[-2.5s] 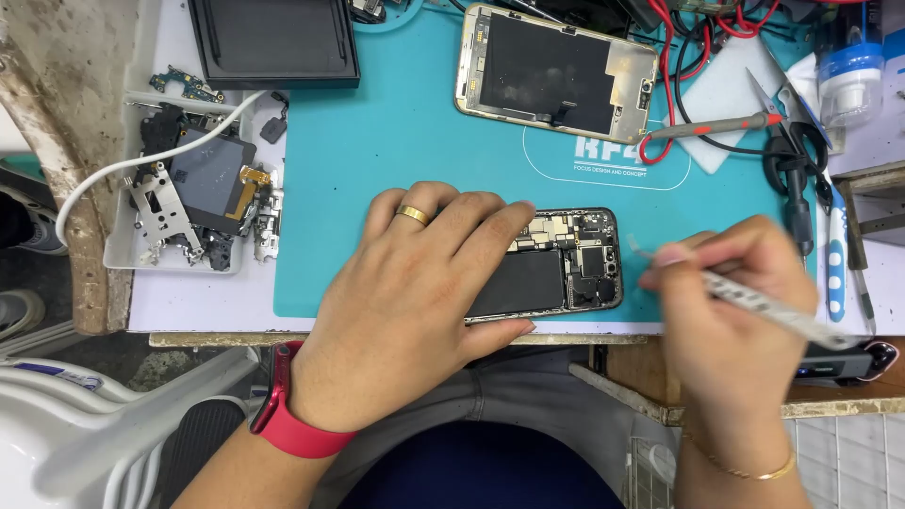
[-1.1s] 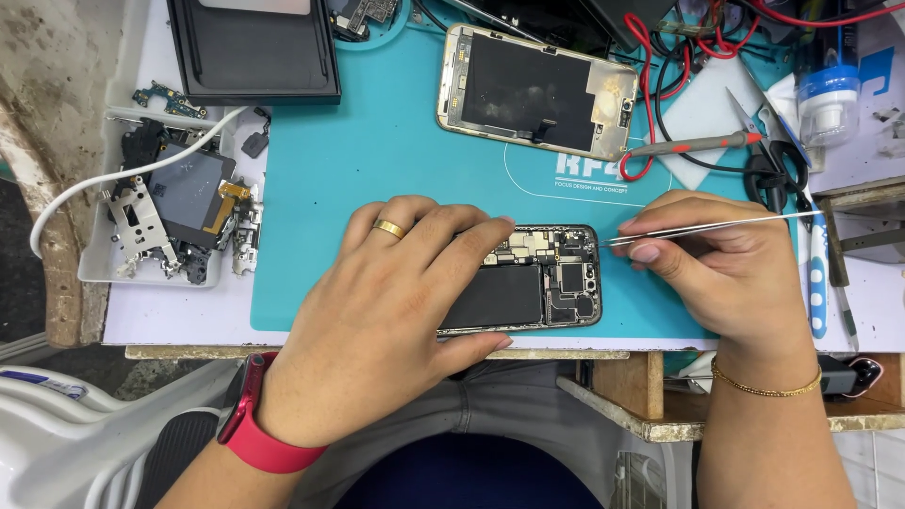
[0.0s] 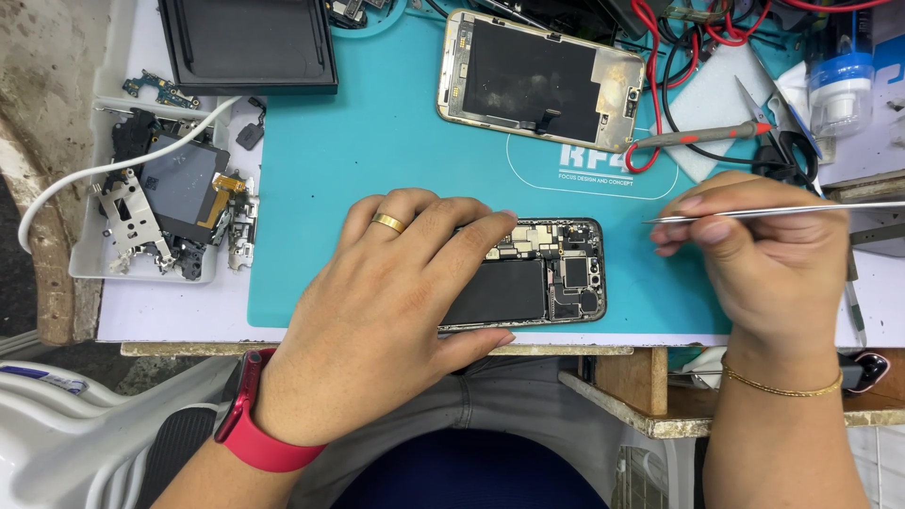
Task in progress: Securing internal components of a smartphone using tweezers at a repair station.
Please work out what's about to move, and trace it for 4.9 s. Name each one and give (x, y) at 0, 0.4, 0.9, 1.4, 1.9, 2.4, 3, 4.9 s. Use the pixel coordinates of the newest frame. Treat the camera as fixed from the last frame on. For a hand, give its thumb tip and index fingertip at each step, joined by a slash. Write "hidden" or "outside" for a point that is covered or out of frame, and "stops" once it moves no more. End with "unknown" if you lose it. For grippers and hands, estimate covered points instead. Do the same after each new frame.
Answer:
curved metal tweezers: (778, 211) (733, 219) (724, 222) (723, 225) (747, 205) (786, 254) (764, 393) (724, 265)
left hand: (506, 340)/(501, 224) (508, 339)/(503, 223) (507, 341)/(502, 225) (507, 341)/(503, 225) (507, 341)/(502, 225) (519, 313)/(508, 231) (600, 456)/(645, 411) unknown
right hand: (702, 226)/(687, 214) (647, 238)/(643, 220) (634, 240)/(634, 228) (635, 230)/(632, 225) (667, 198)/(658, 198) (705, 283)/(687, 249) (728, 434)/(682, 411) (655, 259)/(662, 257)

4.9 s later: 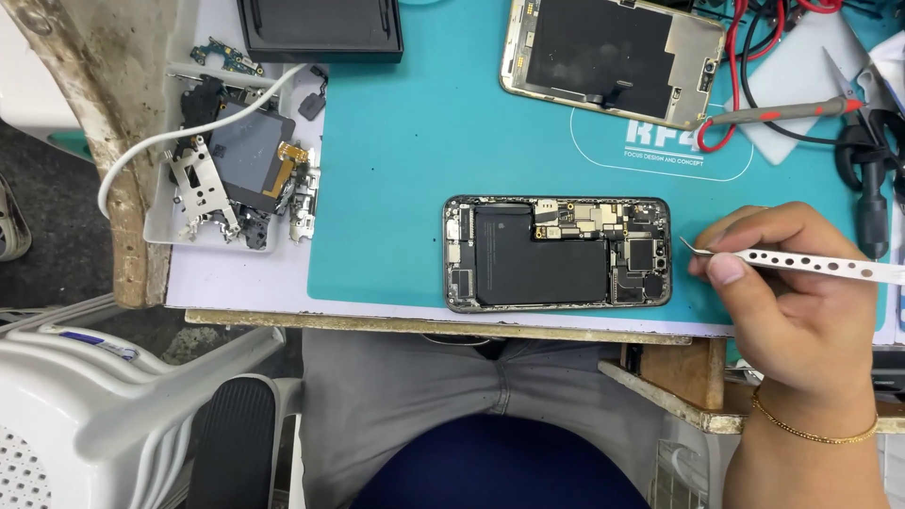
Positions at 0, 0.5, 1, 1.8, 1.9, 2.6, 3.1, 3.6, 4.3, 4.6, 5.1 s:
curved metal tweezers: (799, 263) (816, 271) (806, 282) (776, 293) (776, 295) (785, 299) (814, 276) (795, 280) (795, 277) (789, 275) (774, 268)
right hand: (718, 254)/(726, 253) (720, 241)/(727, 233) (729, 244)/(726, 250) (704, 254)/(683, 248) (706, 254)/(681, 249) (714, 254)/(692, 252) (757, 251)/(732, 229) (727, 266)/(694, 238) (730, 248)/(703, 237) (722, 239)/(695, 237) (708, 228)/(686, 225)

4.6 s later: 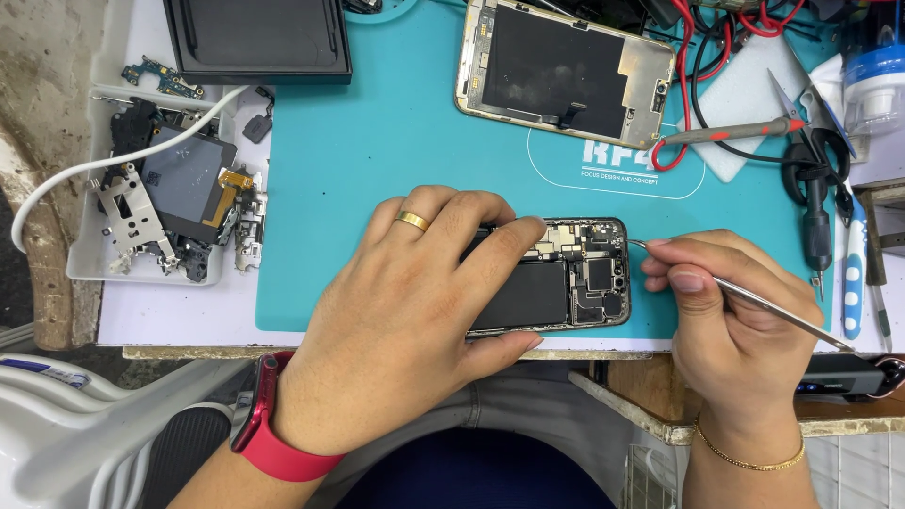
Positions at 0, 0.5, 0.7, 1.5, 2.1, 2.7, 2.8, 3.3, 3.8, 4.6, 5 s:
curved metal tweezers: (742, 293) (728, 286) (725, 285) (747, 279) (745, 277) (741, 275) (740, 273) (734, 272) (759, 270) (750, 274) (747, 273)
right hand: (680, 258)/(656, 255) (666, 247)/(647, 243) (664, 247)/(646, 237) (684, 252)/(656, 245) (680, 248)/(655, 243) (674, 242)/(650, 239) (674, 240)/(649, 238) (669, 238)/(646, 235) (705, 243)/(674, 236) (685, 243)/(657, 246) (683, 239)/(656, 242)

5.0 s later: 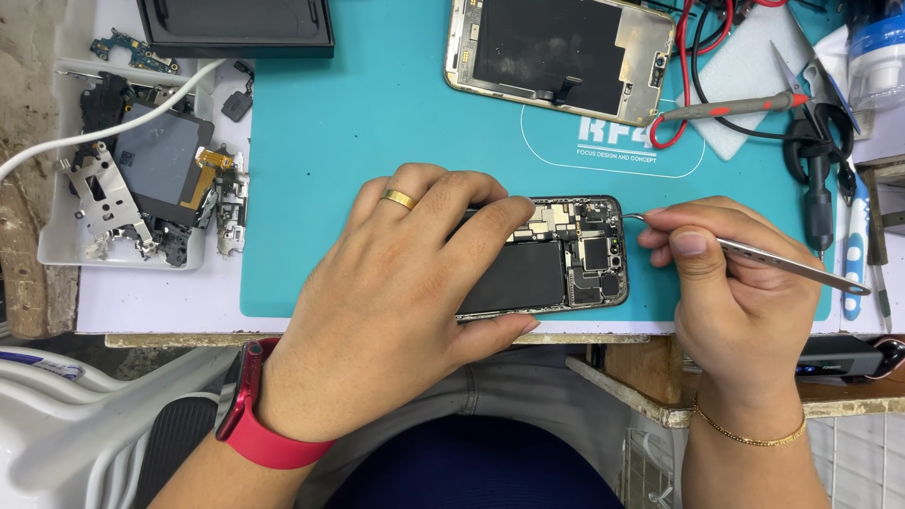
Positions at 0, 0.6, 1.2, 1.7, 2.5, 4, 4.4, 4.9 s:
curved metal tweezers: (747, 252) (733, 251) (735, 258) (748, 256) (774, 237) (759, 184) (750, 164) (790, 186)
right hand: (681, 218)/(653, 222) (665, 217)/(646, 212) (672, 218)/(647, 216) (681, 217)/(649, 224) (718, 226)/(695, 214) (674, 210)/(651, 228) (682, 188)/(665, 231) (741, 223)/(706, 221)

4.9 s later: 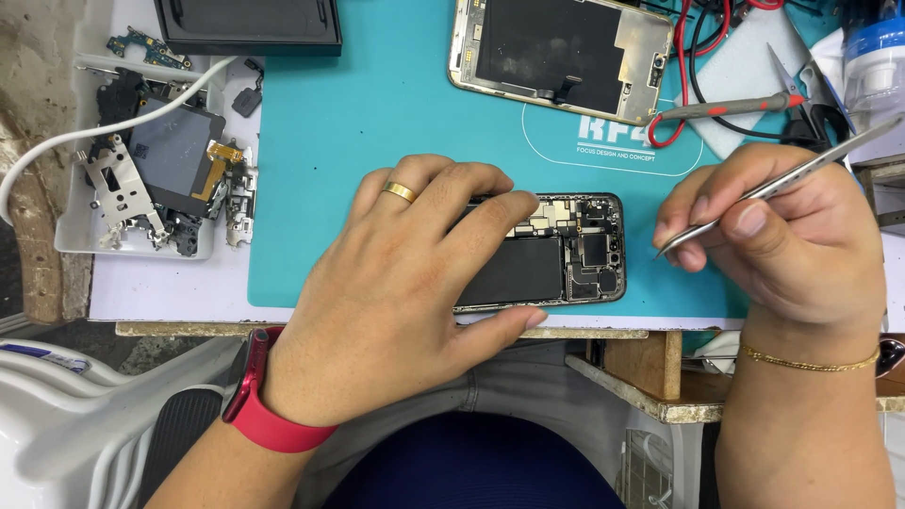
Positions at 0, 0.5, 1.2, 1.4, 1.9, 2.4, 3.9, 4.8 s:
curved metal tweezers: (781, 181) (737, 269) (798, 173) (786, 158) (787, 148) (763, 161) (747, 176) (750, 182)
left hand: (536, 312)/(524, 206) (604, 342)/(607, 297) (592, 500)/(566, 482) (554, 436)/(559, 408) (532, 390)/(544, 352) (520, 386)/(503, 347) (628, 372)/(605, 335) (551, 315)/(526, 179)
right hand: (733, 217)/(700, 216) (703, 309)/(669, 286) (752, 186)/(727, 177) (745, 161)/(719, 160) (730, 150)/(706, 148) (706, 168)/(693, 162) (675, 195)/(667, 198) (676, 201)/(671, 202)

